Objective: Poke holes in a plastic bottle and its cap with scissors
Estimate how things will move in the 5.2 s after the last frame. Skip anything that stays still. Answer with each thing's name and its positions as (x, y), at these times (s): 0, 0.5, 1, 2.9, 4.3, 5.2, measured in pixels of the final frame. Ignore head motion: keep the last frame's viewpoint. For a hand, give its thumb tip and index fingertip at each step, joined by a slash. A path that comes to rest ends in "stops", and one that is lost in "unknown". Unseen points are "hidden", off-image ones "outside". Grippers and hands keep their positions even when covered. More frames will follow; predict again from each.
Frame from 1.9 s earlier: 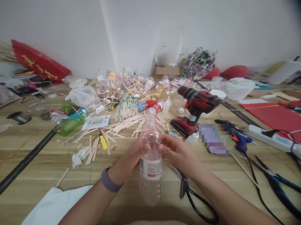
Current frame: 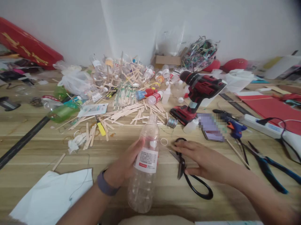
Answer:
clear plastic bottle with red and white label: (145, 166) (143, 160) hidden (148, 154) (133, 141) (128, 135)
large black-handled scissors: (182, 163) (184, 166) (194, 157) (177, 146) hidden (158, 168)
left hand: (144, 136)/(155, 142) (137, 133)/(151, 141) unknown
right hand: (185, 165)/(170, 148) (198, 167)/(180, 158) (189, 162)/(181, 146) (166, 142)/(166, 142) unknown

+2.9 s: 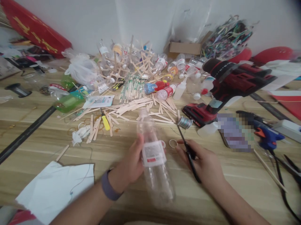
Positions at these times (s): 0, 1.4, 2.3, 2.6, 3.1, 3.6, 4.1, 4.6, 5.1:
clear plastic bottle with red and white label: (155, 159) (139, 142) (134, 134) (134, 134) (132, 131) (130, 130) (126, 128) stops
large black-handled scissors: (188, 150) hidden (161, 180) (160, 178) (161, 169) (160, 161) (156, 155) stops
left hand: (141, 132)/(155, 133) (126, 126)/(148, 129) (118, 120)/(135, 124) (121, 120)/(137, 124) (135, 125)/(142, 130) (135, 126)/(136, 127) (133, 124)/(131, 125) (133, 124)/(132, 125) (133, 123)/(136, 126)

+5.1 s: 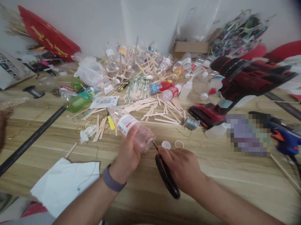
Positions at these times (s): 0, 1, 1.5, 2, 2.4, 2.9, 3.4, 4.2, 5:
large black-handled scissors: (161, 157) (162, 158) (160, 156) (160, 156) (168, 160) (167, 162) (165, 159) (170, 159) (169, 162)
right hand: (160, 153)/(157, 157) (158, 152)/(158, 159) (158, 151)/(157, 158) (158, 151)/(158, 158) (155, 144)/(153, 162) (155, 145)/(152, 162) (157, 150)/(156, 161) (156, 145)/(156, 163) (156, 148)/(155, 161)

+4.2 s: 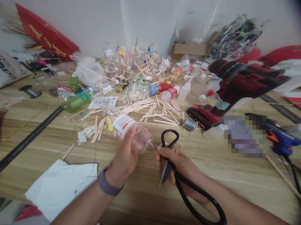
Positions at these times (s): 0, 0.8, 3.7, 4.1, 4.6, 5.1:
large black-handled scissors: (168, 160) (167, 163) (163, 156) (168, 161) (163, 155) (161, 158)
right hand: (155, 146)/(155, 164) (155, 149)/(154, 163) (155, 152)/(155, 162) (154, 147)/(153, 163) (155, 153)/(156, 162) (158, 154)/(159, 159)

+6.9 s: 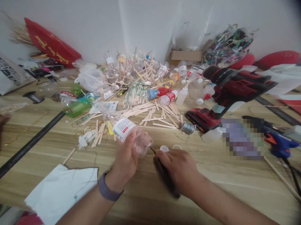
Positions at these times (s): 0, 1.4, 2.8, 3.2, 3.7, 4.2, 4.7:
large black-handled scissors: (159, 159) (159, 160) (159, 158) (167, 162) (168, 160) (159, 158) (169, 164)
left hand: (136, 129)/(137, 130) (136, 130)/(137, 131) (136, 128)/(137, 130) (136, 129)/(135, 129) (136, 129)/(136, 129) (137, 129)/(137, 129) (136, 128)/(144, 131)
right hand: (154, 155)/(155, 166) (157, 156)/(155, 161) (156, 156)/(155, 161) (154, 147)/(152, 165) (153, 150)/(153, 164) (158, 155)/(155, 158) (157, 150)/(153, 167)

